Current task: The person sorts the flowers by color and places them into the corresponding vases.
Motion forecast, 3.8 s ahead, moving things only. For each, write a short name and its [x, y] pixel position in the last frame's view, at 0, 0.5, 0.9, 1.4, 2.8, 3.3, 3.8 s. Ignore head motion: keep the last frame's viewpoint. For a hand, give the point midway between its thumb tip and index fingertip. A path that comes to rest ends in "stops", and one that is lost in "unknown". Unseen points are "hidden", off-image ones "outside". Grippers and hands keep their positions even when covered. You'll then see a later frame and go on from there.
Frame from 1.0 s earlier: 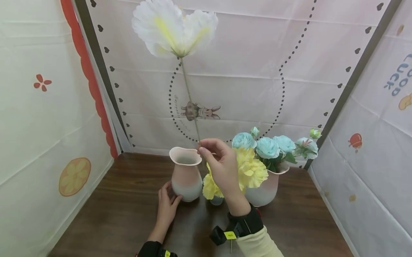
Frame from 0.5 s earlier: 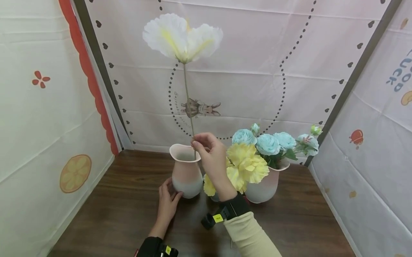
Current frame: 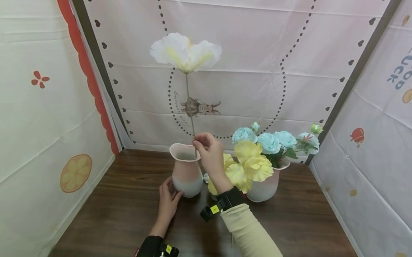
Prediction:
white artificial flower: [185, 57] [187, 65] [188, 130] [174, 131] stops
right hand: [186, 139] [186, 142] [186, 143] [184, 148] [170, 185] [179, 189] [194, 198]

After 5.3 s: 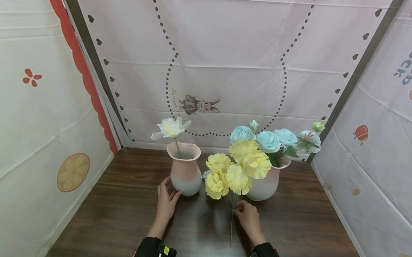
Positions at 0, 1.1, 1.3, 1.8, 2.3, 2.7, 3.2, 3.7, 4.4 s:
white artificial flower: [230, 203] [239, 202] [241, 201] [246, 202] [247, 204] [244, 204] [230, 199] [218, 205] [203, 206]
right hand: [225, 208] [232, 208] [234, 210] [239, 213] [244, 226] [245, 236] [246, 245] [241, 248] [231, 248]

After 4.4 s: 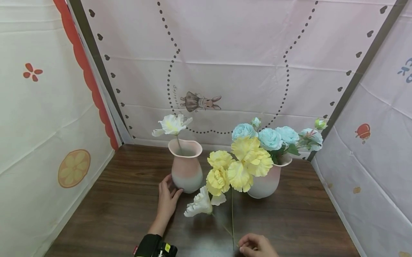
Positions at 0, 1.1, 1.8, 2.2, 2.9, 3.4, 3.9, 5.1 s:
white artificial flower: [204, 203] [170, 186] [162, 140] [169, 104] [175, 73] [171, 71] [176, 148] [176, 148]
right hand: [231, 245] [202, 223] [190, 189] [188, 160] [183, 131] [179, 127] [183, 130] [168, 170]

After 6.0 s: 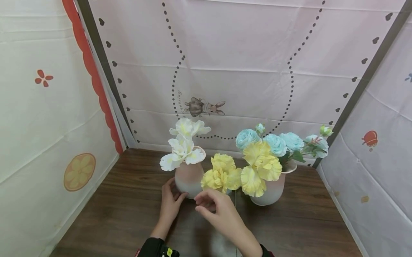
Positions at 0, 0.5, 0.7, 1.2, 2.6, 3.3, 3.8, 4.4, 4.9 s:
white artificial flower: [236, 201] [236, 201] [236, 201] [236, 201] [238, 203] [237, 196] [224, 200] [210, 204] [194, 196]
right hand: [187, 203] [199, 219] [207, 219] [226, 210] [229, 214] [234, 230] [233, 241] [224, 242] [212, 235]

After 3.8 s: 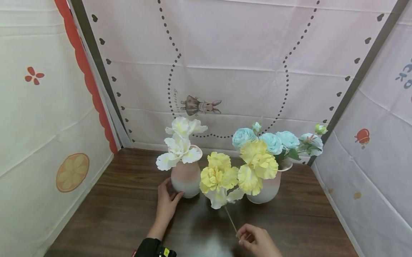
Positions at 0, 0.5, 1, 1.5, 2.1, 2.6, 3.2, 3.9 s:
white artificial flower: [221, 198] [208, 203] [192, 195] [176, 192] [216, 117] [226, 71] [204, 69] [198, 144]
right hand: [230, 239] [221, 241] [209, 234] [199, 230] [203, 168] [200, 124] [187, 116] unknown

